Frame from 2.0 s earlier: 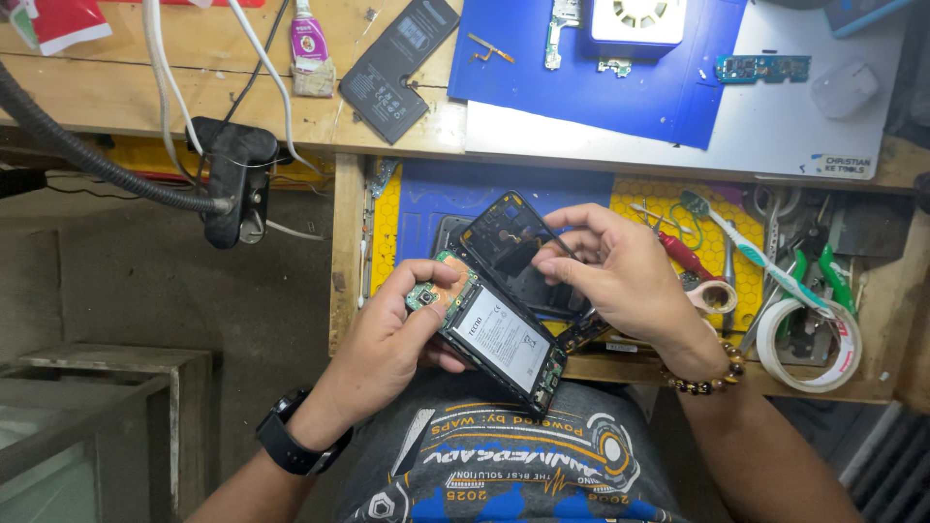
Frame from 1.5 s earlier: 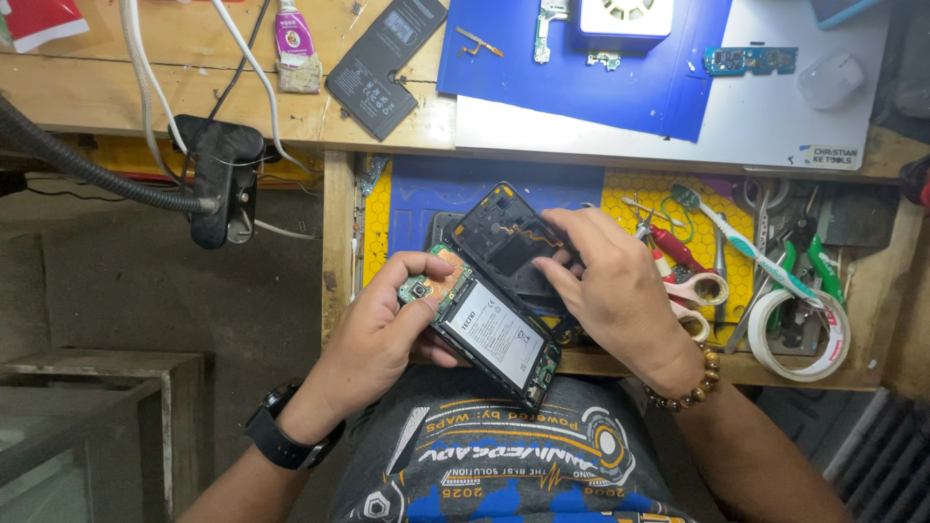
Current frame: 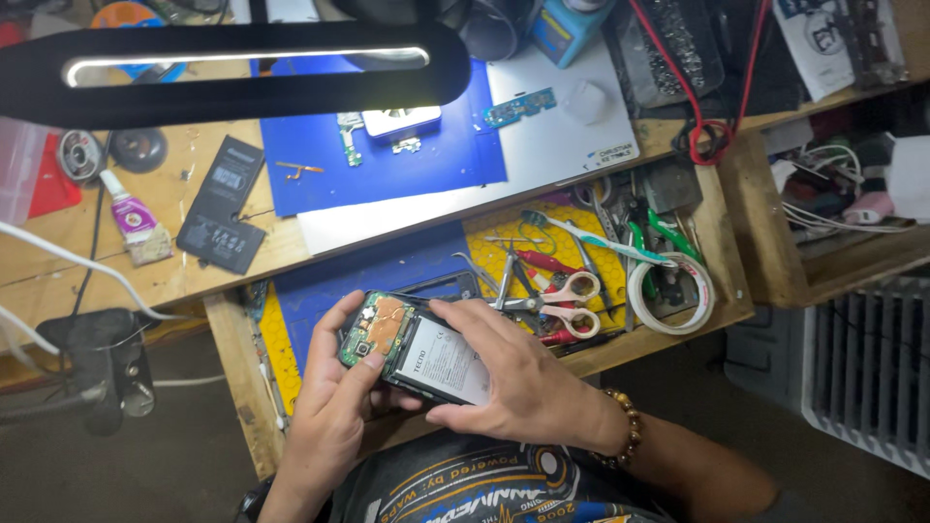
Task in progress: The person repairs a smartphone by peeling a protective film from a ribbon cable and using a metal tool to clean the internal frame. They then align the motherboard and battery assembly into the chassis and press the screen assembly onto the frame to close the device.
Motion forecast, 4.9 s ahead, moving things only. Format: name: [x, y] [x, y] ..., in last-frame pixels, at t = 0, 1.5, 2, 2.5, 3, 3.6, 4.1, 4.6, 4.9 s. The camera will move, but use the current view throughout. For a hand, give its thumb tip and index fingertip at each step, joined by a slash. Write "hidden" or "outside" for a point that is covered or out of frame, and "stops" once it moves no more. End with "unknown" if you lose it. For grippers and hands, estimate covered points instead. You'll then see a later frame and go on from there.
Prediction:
smartphone body with screen, motherboard and battery: [421, 353] [455, 338] [467, 309] [465, 291] [436, 318] [407, 350] [405, 354] [396, 351] [397, 345]
black phone inner frame with ribbon cable: hidden [363, 344] [403, 334] [401, 342] [405, 416] [404, 447] [404, 445] [388, 436] [387, 437]
left hand: [373, 353]/[362, 294] [386, 375]/[380, 288] [372, 377]/[351, 289] [365, 389]/[318, 287] [352, 466]/[317, 346] [355, 491]/[333, 385] [349, 487]/[338, 393] [359, 480]/[331, 387] [360, 480]/[330, 388]
right hand: [436, 423]/[436, 300] [470, 397]/[464, 292] [472, 361]/[471, 269] [472, 338]/[472, 252] [456, 365]/[442, 279] [439, 388]/[402, 323] [435, 389]/[404, 326] [404, 414]/[398, 396] [405, 405]/[398, 393]

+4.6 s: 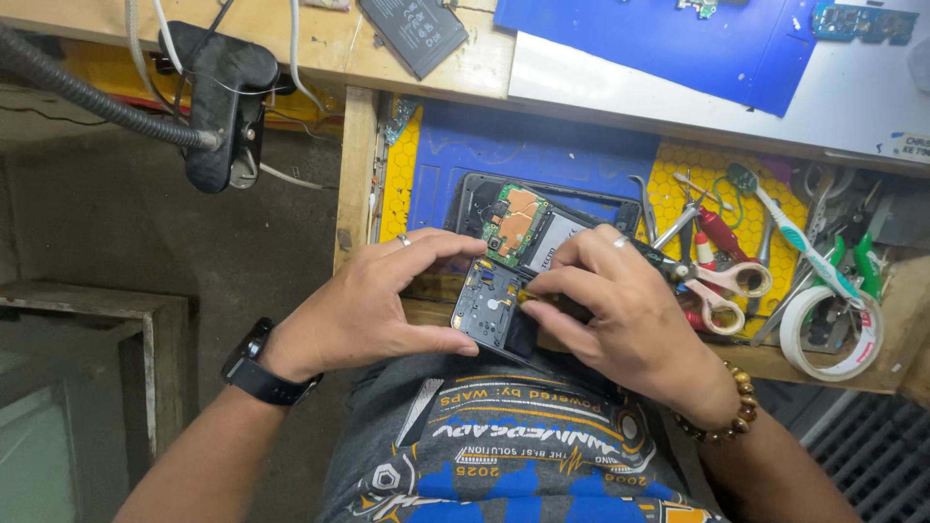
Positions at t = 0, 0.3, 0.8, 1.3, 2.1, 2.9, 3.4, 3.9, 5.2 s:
right hand: [532, 311]/[540, 292] [531, 303]/[537, 288] [541, 279]/[549, 267] [540, 274]/[535, 258] [552, 292]/[526, 248] [543, 297]/[524, 249] [543, 297]/[526, 248] [543, 292]/[525, 249] [548, 287]/[524, 251]

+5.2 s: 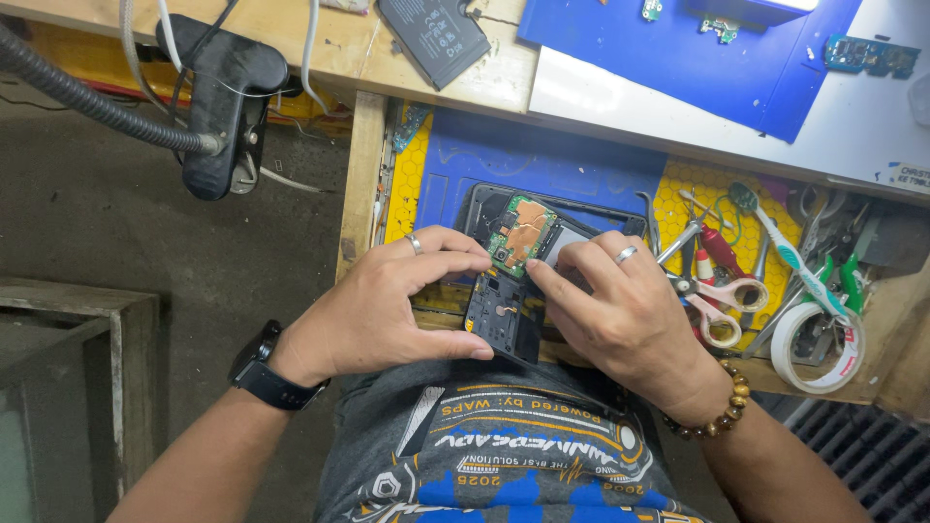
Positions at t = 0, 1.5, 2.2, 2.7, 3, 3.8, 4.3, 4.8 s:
smartphone body with screen, motherboard and battery: [567, 247] [562, 260] [571, 270] [567, 277] [573, 284] [567, 300] [569, 315] [568, 315]
black phone inner frame with ribbon cable: [527, 331] [539, 347] [546, 350] [547, 349] [547, 345] [535, 338] [541, 332] [542, 323]
left hand: [485, 356]/[487, 268] [477, 358]/[480, 272] [480, 359]/[484, 273] [481, 364]/[484, 279] [483, 361]/[480, 279] [484, 359]/[482, 245] [489, 357]/[490, 260] [490, 349]/[492, 260]
right hand: [553, 302]/[532, 265] [583, 277]/[585, 241] [599, 287]/[617, 249] [615, 289]/[623, 266] [617, 300]/[630, 284] [611, 322]/[625, 309] [596, 346]/[613, 331] [586, 358]/[599, 331]

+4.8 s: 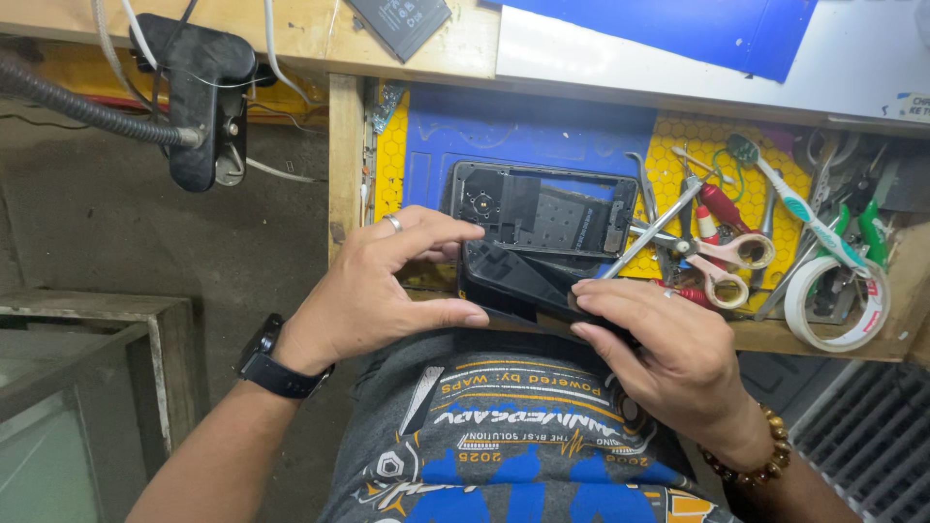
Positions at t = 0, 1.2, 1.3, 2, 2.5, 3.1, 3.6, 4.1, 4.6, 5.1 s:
smartphone body with screen, motherboard and battery: [558, 285] [537, 284] [537, 284] [542, 283] [539, 314] [544, 324] [563, 294] [568, 263] [580, 253] [582, 247]
black phone inner frame with ribbon cable: [530, 293] [512, 291] [513, 292] [520, 292] [535, 341] [550, 320] [563, 302] [563, 257] [575, 246] [579, 241]
left hand: [478, 322]/[476, 234] [456, 282]/[467, 249] [453, 282]/[467, 252] [456, 284]/[462, 265] [450, 294]/[475, 274] [480, 306]/[495, 289] [520, 309]/[522, 290] [526, 291]/[528, 280] [540, 283]/[542, 270] [553, 297]/[541, 297]
right hand: [579, 326]/[589, 298] [585, 322]/[584, 295] [586, 325]/[583, 299] [572, 319]/[572, 292] [580, 338]/[580, 311] [594, 344]/[594, 317] [626, 316]/[619, 290] [629, 283]/[623, 260] [639, 269]/[630, 252] [637, 274]/[632, 254]

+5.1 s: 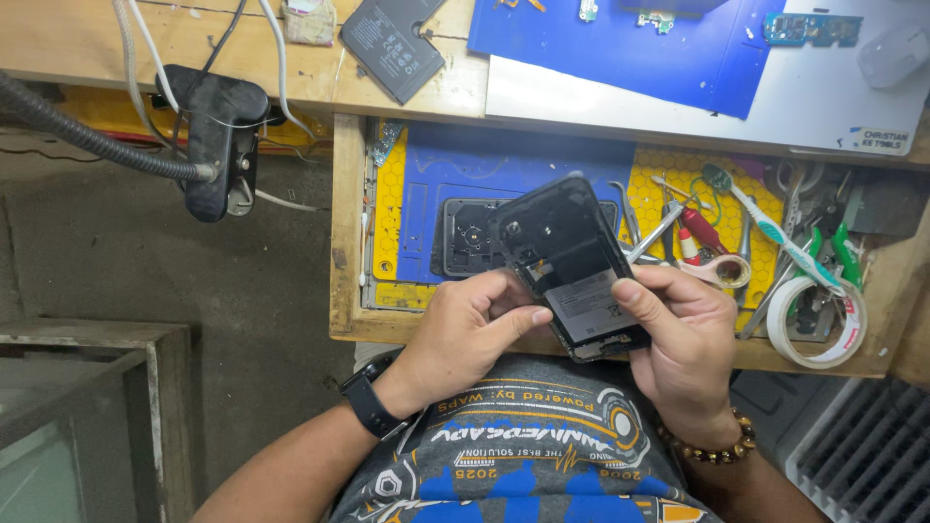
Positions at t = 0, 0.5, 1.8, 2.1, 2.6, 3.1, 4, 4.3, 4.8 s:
smartphone body with screen, motherboard and battery: [571, 267] [562, 275] [561, 309] [560, 311] [557, 305] [554, 308] [546, 312] [546, 319] [547, 322]
left hand: [545, 315]/[533, 315] [460, 244]/[513, 261] [488, 264]/[504, 288] [496, 278]/[506, 269] [492, 275]/[504, 264] [498, 289]/[505, 268] [517, 295]/[522, 276] [525, 312]/[527, 290] [528, 325]/[528, 299]
right hand: [624, 292]/[618, 273] [604, 313]/[600, 296] [597, 341]/[588, 334] [581, 359]/[573, 337] [580, 355]/[569, 331] [575, 360]/[561, 341] [557, 355]/[565, 319] [574, 311]/[586, 278] [571, 325]/[577, 307]

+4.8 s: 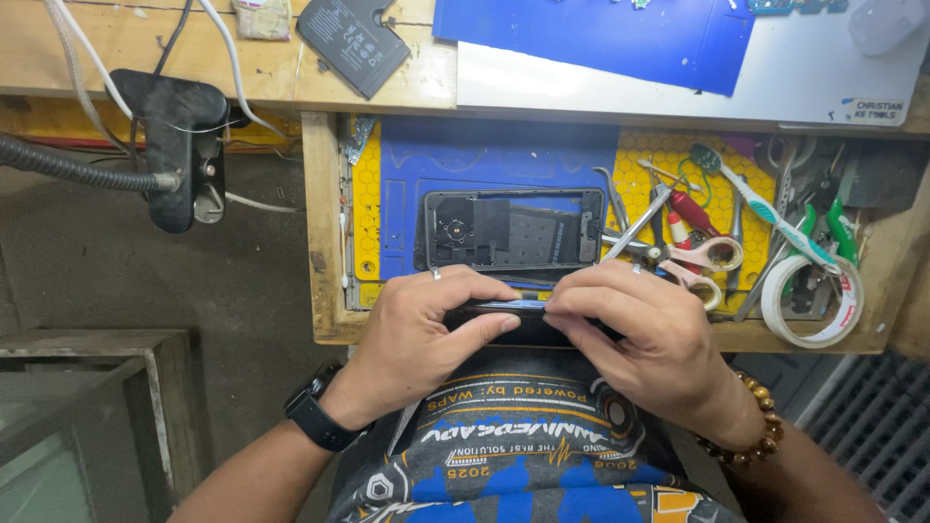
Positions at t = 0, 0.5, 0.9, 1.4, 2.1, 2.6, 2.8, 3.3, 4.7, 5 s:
smartphone body with screen, motherboard and battery: [530, 320] [530, 320] [529, 320] [528, 321] [531, 323] [532, 323] [532, 323] [538, 315] [502, 249] [506, 250]
left hand: [512, 323]/[511, 296] [511, 326]/[510, 300] [510, 326]/[509, 299] [510, 323]/[510, 297] [510, 323]/[509, 299] [512, 321]/[511, 297] [512, 321]/[511, 297] [504, 312]/[507, 289] [495, 279]/[494, 255] [501, 280]/[472, 209]
right hand: [555, 321]/[560, 303] [555, 330]/[553, 309] [556, 330]/[551, 309] [555, 327]/[553, 306] [558, 326]/[552, 308] [561, 324]/[555, 307] [558, 325]/[553, 309] [569, 323]/[570, 289] [562, 273]/[557, 250] [553, 282]/[550, 256]

